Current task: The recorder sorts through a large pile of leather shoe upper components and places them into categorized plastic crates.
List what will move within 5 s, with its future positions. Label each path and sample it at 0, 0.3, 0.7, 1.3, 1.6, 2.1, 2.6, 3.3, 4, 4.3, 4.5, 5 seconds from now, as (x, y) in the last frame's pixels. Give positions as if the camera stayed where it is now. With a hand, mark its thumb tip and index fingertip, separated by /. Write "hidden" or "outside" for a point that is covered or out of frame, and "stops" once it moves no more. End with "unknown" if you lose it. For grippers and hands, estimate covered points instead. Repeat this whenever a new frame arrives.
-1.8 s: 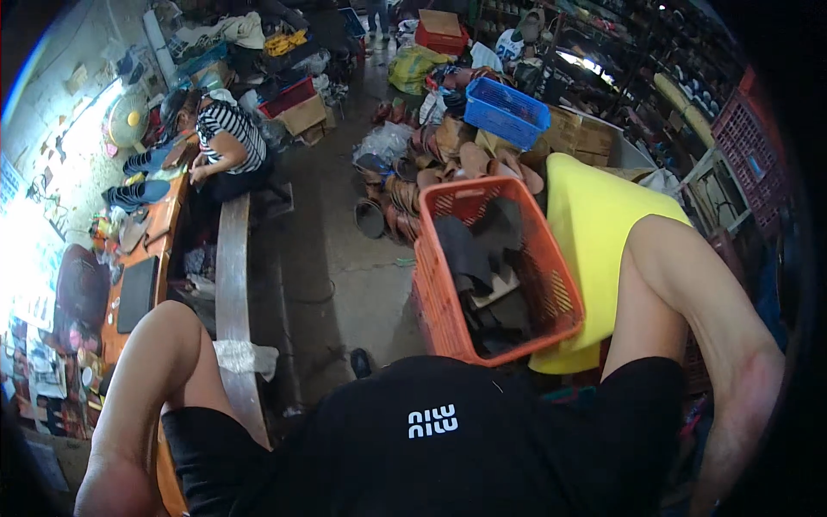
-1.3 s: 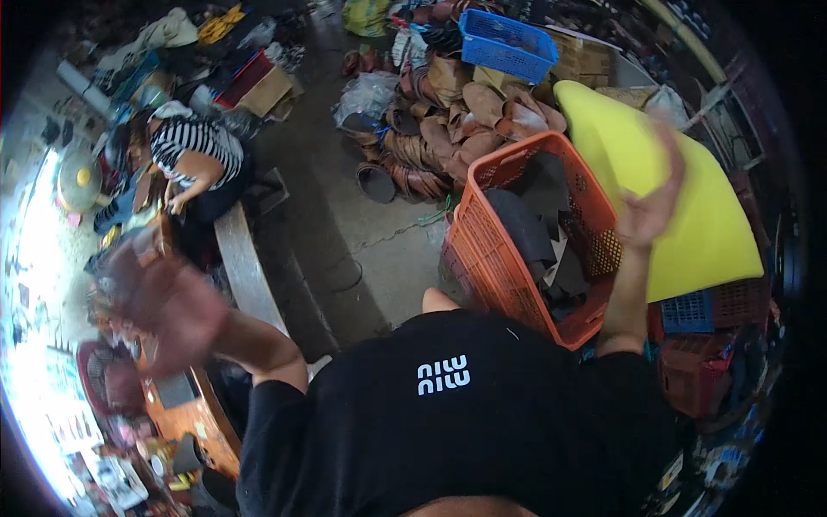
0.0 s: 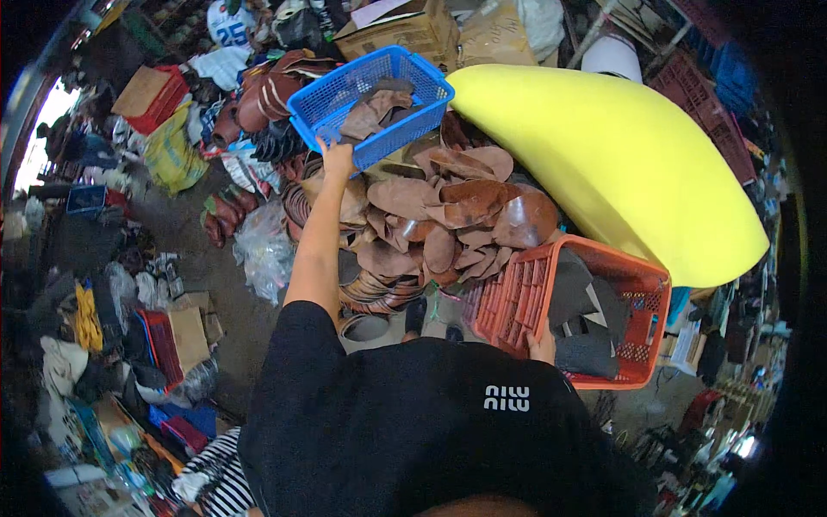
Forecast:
blue plastic basket: (371, 107) (362, 106) (342, 108) (587, 222) (647, 330) (638, 356) (623, 327) (619, 315) stops
large dark gray leather piece: hidden hidden (386, 67) (609, 311) (647, 396) (679, 398) (631, 375) (633, 349) (671, 353) (663, 352) (656, 346) (643, 333)
long brown leather piece: (372, 114) (370, 99) (362, 94) (620, 234) (659, 339) (643, 364) (622, 331) (621, 297) (652, 300) (648, 294) (646, 290) (641, 281)
left hand: (352, 163)/(347, 146) (345, 137)/(338, 128) (315, 193)/(302, 183) (504, 315)/(503, 314) (567, 383)/(579, 383) (593, 386)/(598, 381) (577, 369)/(574, 361) (586, 288)/(578, 284) (641, 325)/(647, 296) (636, 307)/(635, 296) (625, 303)/(617, 282) (595, 330)/(590, 296)
right hand: (529, 332)/(543, 311) (530, 332)/(542, 314) (529, 329)/(542, 310) (608, 369)/(615, 352) (660, 429)/(654, 402) (654, 421)/(660, 414) (648, 344)/(659, 325) (631, 305)/(640, 277) (663, 301)/(663, 287) (660, 308)/(656, 288) (650, 298)/(647, 286) (650, 273)/(648, 272)

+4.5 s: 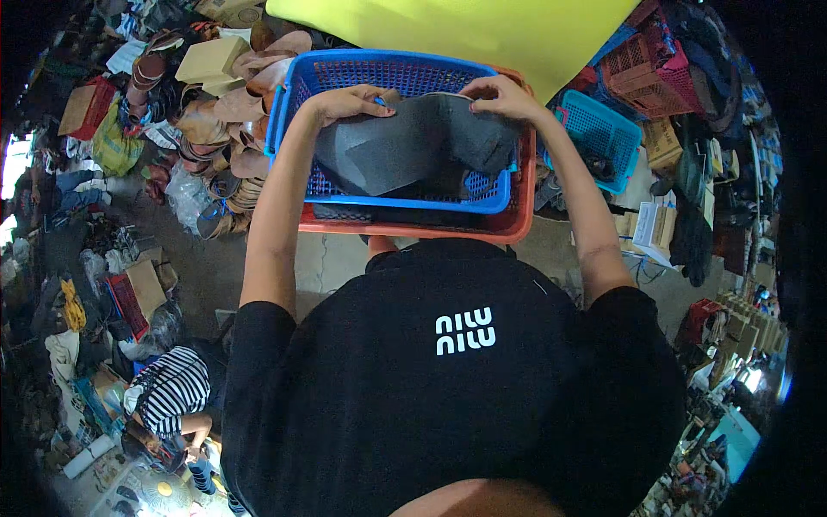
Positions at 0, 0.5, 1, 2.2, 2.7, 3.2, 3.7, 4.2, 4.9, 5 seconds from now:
large dark gray leather piece: (407, 142) (380, 129) (336, 112) (367, 135) (367, 135) (367, 135) (367, 135) (347, 124) stops
long brown leather piece: (473, 102) (478, 99) (471, 104) (447, 77) (449, 88) (433, 106) (387, 73) (380, 119) (382, 130) (380, 129)
left hand: (391, 110)/(393, 94) (339, 151)/(344, 118) (313, 139)/(308, 92) (417, 74)/(395, 73) (405, 96)/(394, 64) (332, 105)/(329, 86) (251, 126)/(248, 110) (283, 143)/(276, 129) (289, 148)/(288, 143) (283, 155)/(283, 144)
right hand: (472, 108)/(462, 94) (490, 87)/(489, 88) (501, 71)/(498, 74) (504, 75)/(469, 66) (467, 89)/(460, 79) (516, 87)/(512, 77) (405, 115)/(391, 99) (378, 179)/(369, 167) (492, 158)/(516, 122) (495, 157)/(515, 121)

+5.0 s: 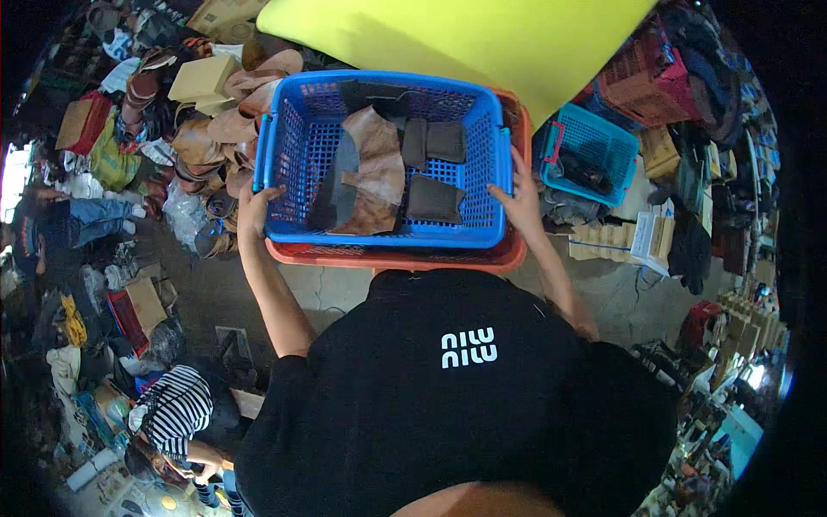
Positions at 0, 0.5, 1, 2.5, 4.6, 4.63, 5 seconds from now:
blue plastic basket: (384, 159) (287, 136) (181, 86) (196, 86) stops
orange crate of dark sheets: (401, 226) (401, 226) (401, 226) (365, 177) (359, 445) (355, 442) (331, 435)
large dark gray leather piece: (342, 168) (193, 174) (143, 120) hidden hidden hidden hidden
long brown leather piece: (372, 171) (294, 140) (187, 90) stops
left hand: (277, 190)/(277, 177) (196, 208)/(192, 193) (159, 143)/(156, 144) (275, 150)/(283, 140) (429, 419)/(441, 424) (420, 419)/(431, 425) (388, 442)/(392, 441)
right hand: (491, 186)/(512, 148) (522, 125)/(506, 100) (428, 136)/(432, 127) (514, 215)/(543, 206) (260, 423)/(257, 423) (255, 413)/(252, 413) (241, 396)/(235, 396)

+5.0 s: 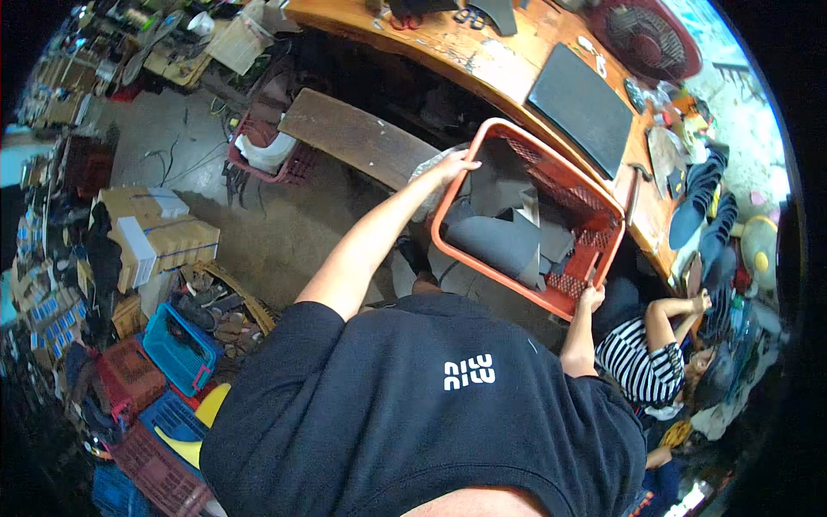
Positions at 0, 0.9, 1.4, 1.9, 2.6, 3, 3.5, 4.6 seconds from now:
orange crate of dark sheets: (530, 217) hidden hidden (526, 320) (526, 320) (526, 320) (526, 320) hidden
stack of brown leather uppers: hidden (355, 346) (355, 346) (355, 346) (364, 334) (362, 352) (345, 398) outside
left hand: (482, 166)/(482, 153) (362, 391)/(361, 390) (425, 365)/(425, 361) (401, 347)/(400, 346) (397, 328)/(394, 326) (392, 351)/(390, 347) (361, 409)/(354, 400) outside
right hand: (589, 278)/(595, 280) (320, 151)/(306, 148) (342, 326)/(338, 334) (341, 325)/(336, 335) (347, 321)/(338, 334) (357, 342)/(351, 345) (328, 404)/(331, 396) (374, 429)/(380, 423)

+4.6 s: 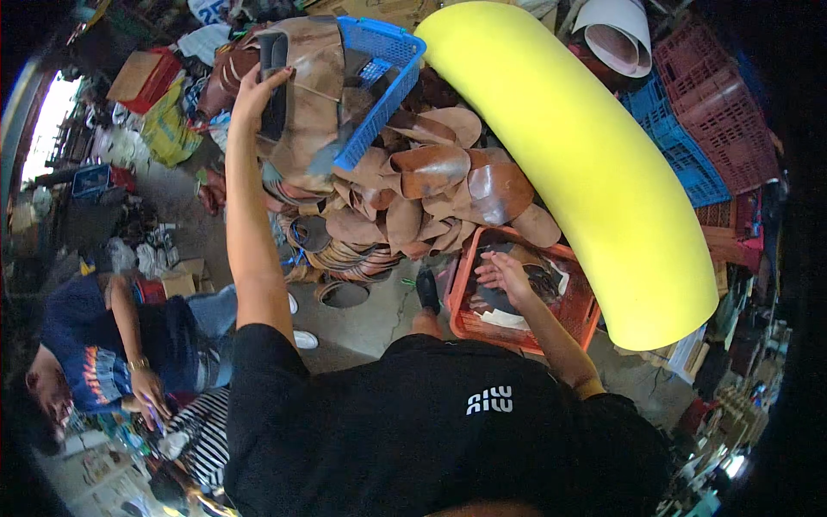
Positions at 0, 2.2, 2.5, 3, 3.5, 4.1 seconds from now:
stack of brown leather uppers: (304, 101) (344, 96) stops
stack of tan uppers with eyelets: (532, 271) (497, 268) (522, 274) (525, 314) (508, 295) (507, 277)
left hand: (291, 71)/(286, 71) (417, 325)/(416, 316) (450, 311)/(448, 304) (499, 277)/(499, 279) (439, 303)/(457, 287) (474, 293)/(460, 256)
right hand: (496, 256)/(485, 257) (497, 265)/(494, 261) (538, 268)/(532, 269) (527, 330)/(527, 318) (523, 343)/(523, 309) (519, 330)/(531, 278)

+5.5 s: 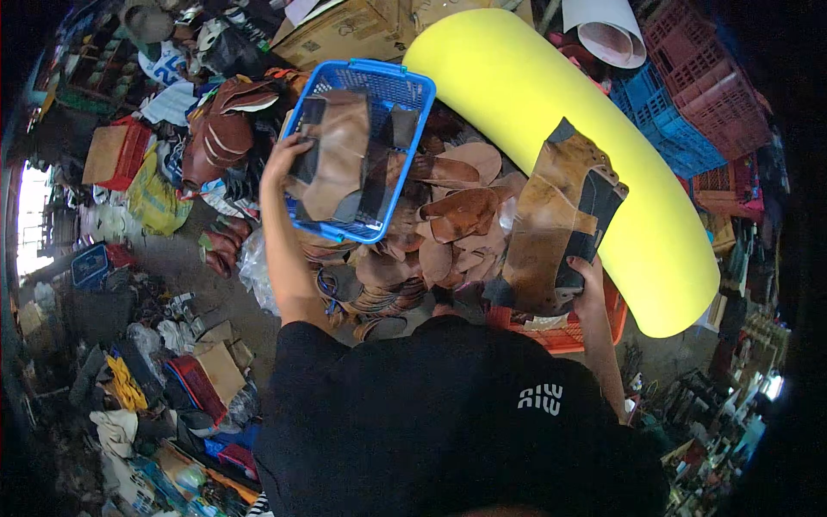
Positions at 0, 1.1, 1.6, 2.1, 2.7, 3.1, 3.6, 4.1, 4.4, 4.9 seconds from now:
stack of brown leather uppers: (336, 153) (311, 140) stops
stack of tan uppers with eyelets: (558, 217) (367, 153) (365, 166) (373, 138) (356, 148) (347, 144) (368, 146) (372, 156) (373, 142) (369, 135)
curved dark gray strip: (549, 296) (549, 296) (549, 296) (549, 296) (545, 306) (528, 300) (521, 303) (549, 314) (542, 299) (507, 284)
left hand: (313, 143)/(313, 134) (341, 149)/(345, 143) (325, 143)/(335, 145) (337, 170)/(328, 146) (326, 163)/(311, 150) (320, 179)/(307, 160) (335, 224)/(320, 205) (359, 211)/(340, 191) (382, 175)/(353, 147) (375, 156)/(349, 126)
right hand: (573, 260)/(575, 238) (374, 159)/(384, 143) (366, 152)/(378, 147) (357, 166)/(387, 142) (534, 317)/(536, 307) (544, 317)/(544, 310) (543, 315)/(543, 308) (571, 314)/(570, 306) (564, 303)/(563, 290) (513, 258)/(511, 244)

